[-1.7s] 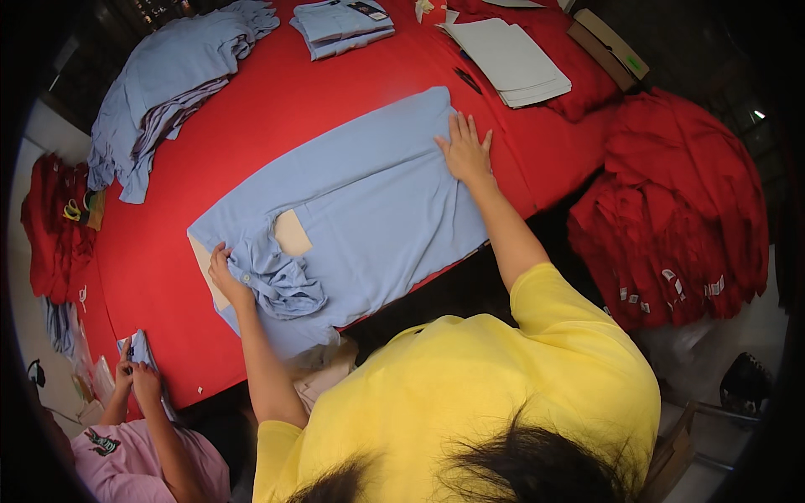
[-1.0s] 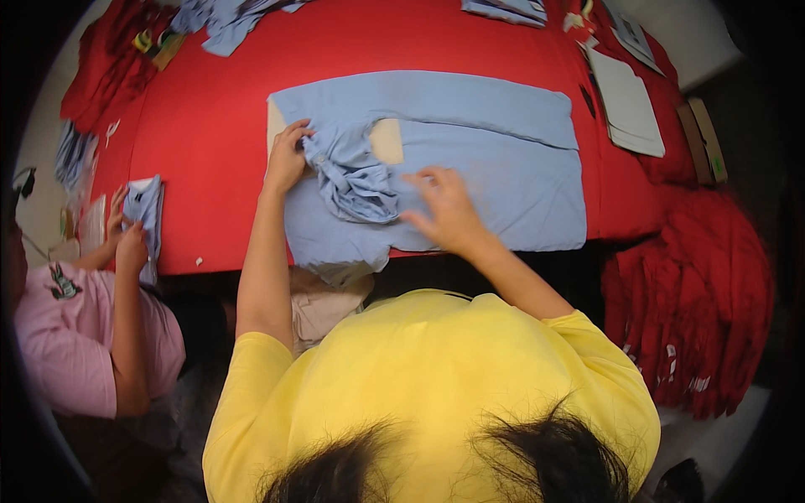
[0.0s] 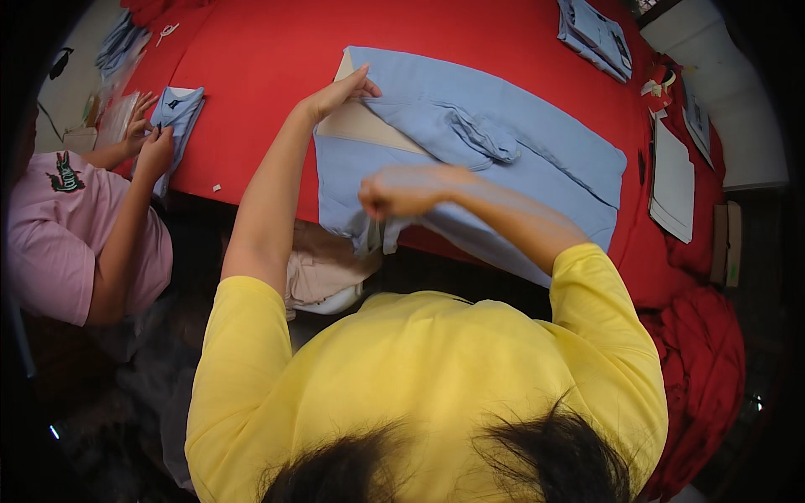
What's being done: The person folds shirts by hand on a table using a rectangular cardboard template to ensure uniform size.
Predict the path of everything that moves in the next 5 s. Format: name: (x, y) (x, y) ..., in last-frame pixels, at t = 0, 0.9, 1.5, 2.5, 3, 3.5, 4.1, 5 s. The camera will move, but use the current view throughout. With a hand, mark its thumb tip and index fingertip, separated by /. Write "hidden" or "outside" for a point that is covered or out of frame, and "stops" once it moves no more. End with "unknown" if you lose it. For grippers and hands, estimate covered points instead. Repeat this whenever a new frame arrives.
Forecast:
light blue shirt: (459, 157) (503, 134) (492, 146) (465, 110) (470, 121) (466, 116) (443, 121) (486, 117)
left hand: (370, 66)/(380, 92) (377, 76)/(366, 74) (370, 72)/(348, 72) (360, 100)/(367, 83) (367, 75)/(370, 77) (369, 73)/(369, 82) (362, 65)/(363, 80) (349, 90)/(360, 87)
right hand: (382, 210)/(380, 207) (621, 173)/(627, 177) (585, 180)/(614, 180) (521, 94)/(522, 85) (537, 93)/(525, 98) (496, 29)/(493, 16) (408, 6)/outside (526, 142)/(521, 133)

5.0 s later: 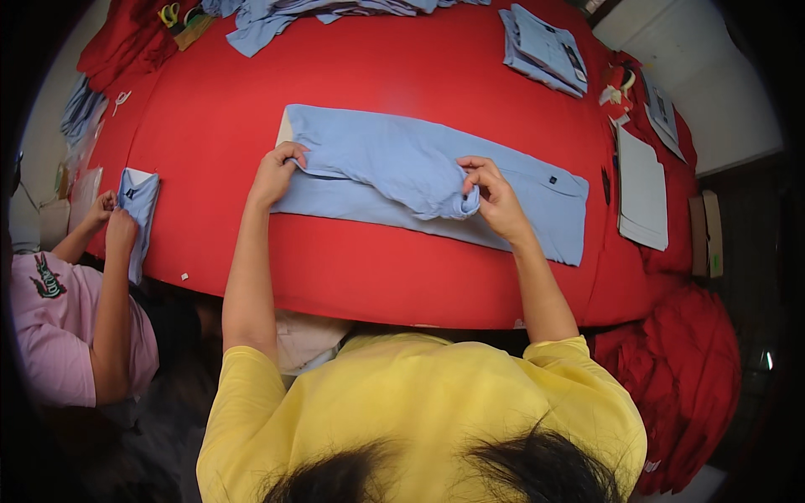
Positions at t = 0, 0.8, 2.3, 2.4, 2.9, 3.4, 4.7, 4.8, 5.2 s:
light blue shirt: (428, 176) (446, 183) (405, 170) (405, 170) (320, 157) (442, 181) (487, 172) stops
cardboard sheet: (284, 130) (284, 130) (284, 130) (284, 130) (267, 124) (389, 216) (471, 228) (470, 232) (467, 236)
left hand: (291, 165)/(300, 161) (443, 170)/(427, 143) (523, 155)/(509, 148) (517, 177)/(493, 166) (272, 146)/(266, 143) (381, 185)/(371, 189) (437, 196)/(422, 199) (437, 197)/(418, 204) (431, 212)/(412, 199)
right hand: (472, 196)/(465, 189) (561, 235)/(577, 237) (508, 203)/(524, 192) (517, 188)/(528, 182) (427, 179)/(424, 163) (462, 157)/(483, 134) (519, 219)/(518, 231) (517, 221)/(517, 236) (508, 234)/(525, 238)

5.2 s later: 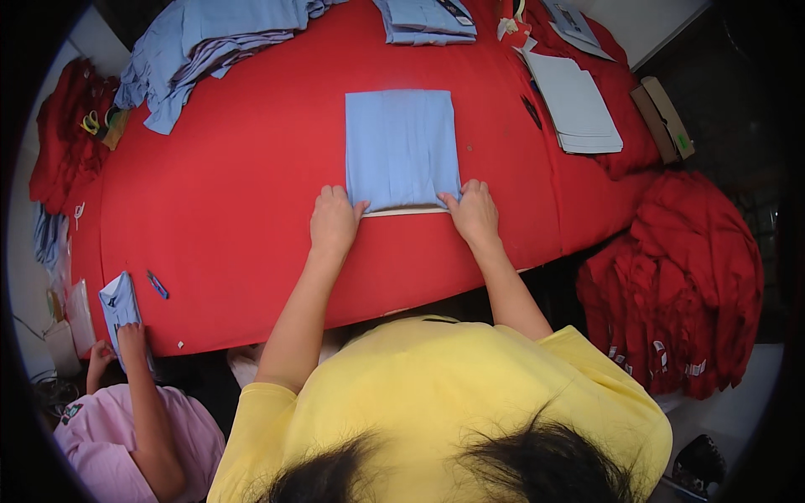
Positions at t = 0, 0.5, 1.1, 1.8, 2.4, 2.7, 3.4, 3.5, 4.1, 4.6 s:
light blue shirt: (401, 148) (407, 157) (412, 140) (427, 41) (427, 11) (430, 5) stops
cardboard sheet: (402, 211) (407, 218) (426, 70) outside hidden hidden hidden hidden hidden hidden
light blue shirt: (208, 31) (208, 31) (208, 31) (208, 31) (208, 31) outside outside (291, 39) (327, 133) (381, 273)
left hand: (363, 204)/(341, 199) (367, 201)/(357, 190) (363, 75)/(360, 85) (384, 4)/outside outside (253, 23)/(241, 44) (297, 58)/(296, 49) (368, 119)/(361, 106) (235, 171)/(227, 175) (247, 258)/(241, 241)
right hand: (446, 194)/(466, 190) (450, 200)/(470, 183) (476, 94)/(469, 93) (475, 22)/outside outside (508, 13)/outside (634, 131)/(608, 70) (562, 140)/(532, 97) (444, 123)/(450, 126) (474, 197)/(466, 177)

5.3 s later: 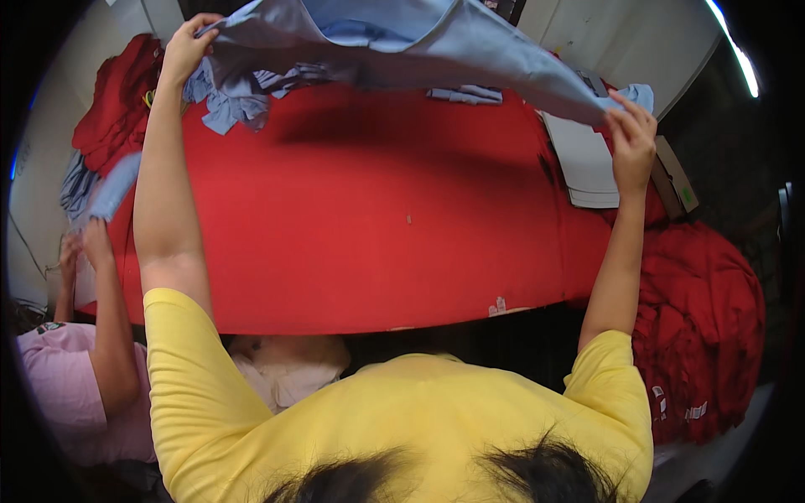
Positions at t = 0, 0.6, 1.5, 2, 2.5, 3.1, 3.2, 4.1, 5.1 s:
light blue shirt: (402, 44) (340, 224) (377, 248) (374, 249) (386, 241) (392, 218) (390, 209) (391, 239) (393, 234)
left hand: (215, 27)/(215, 22) (262, 237)/(244, 224) (305, 168)/(306, 151) (327, 166)/(327, 148) (292, 173)/(280, 164) (287, 128)/(282, 122) (256, 173)/(253, 167) (277, 316)/(267, 302) (283, 275)/(274, 252)
right hand: (609, 113)/(609, 109) (421, 189)/(423, 171) (391, 164)/(383, 152) (361, 143)/(362, 145) (460, 127)/(459, 125) (487, 125)/(486, 132) (520, 187)/(524, 193) (505, 289)/(505, 283) (484, 357)/(491, 355)

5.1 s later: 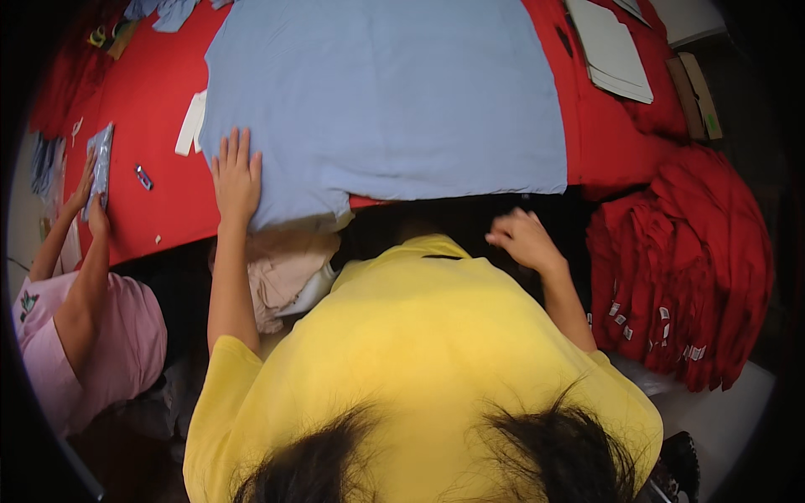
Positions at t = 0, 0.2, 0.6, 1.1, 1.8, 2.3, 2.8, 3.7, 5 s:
light blue shirt: (384, 94) (385, 83) (379, 81) (382, 98) (382, 98) (382, 98) (384, 95) (370, 112) (379, 109)
cardboard sheet: (610, 48) (610, 48) (610, 48) (606, 43) (259, 18) (215, 79) (180, 74) stops
left hand: (256, 155)/(244, 131) (251, 155)/(235, 131) (256, 99)/(240, 85) (237, 65)/(213, 63) (191, 127)/(189, 132) (208, 152)/(199, 140) (278, 83)/(249, 69) (247, 106)/(244, 79) (237, 116)/(243, 89)
right hand: (491, 239)/(498, 237) (554, 163)/(559, 161) (526, 51)/(532, 40) (582, 44)/(601, 51) outside (302, 43)/(298, 33) (292, 4)/outside (362, 16)/(344, 15) (356, 95)/(360, 66)

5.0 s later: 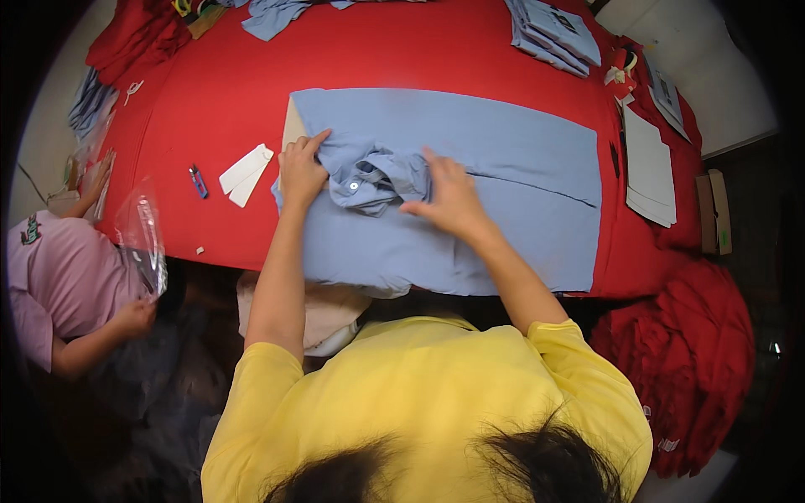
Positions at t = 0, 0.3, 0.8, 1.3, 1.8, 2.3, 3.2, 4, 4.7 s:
light blue shirt: (440, 189) (442, 187) (447, 183) (450, 162) (449, 148) (442, 152) (417, 155) (441, 147) (449, 151)
left hand: (312, 160)/(324, 135) (323, 157)/(331, 142) (322, 154)/(325, 142) (292, 104)/(319, 120) (318, 139)/(311, 125) (311, 118)/(303, 119) (318, 127)/(313, 117) (306, 135)/(312, 138) (504, 175)/(507, 146)
right hand: (433, 181)/(443, 153) (434, 245)/(423, 237) (406, 321)/(411, 295) (359, 122)/(328, 151) (553, 238)/(563, 226) (597, 144)/(602, 151) (376, 26)/(361, 25) (508, 163)/(502, 150) (593, 173)/(603, 172)

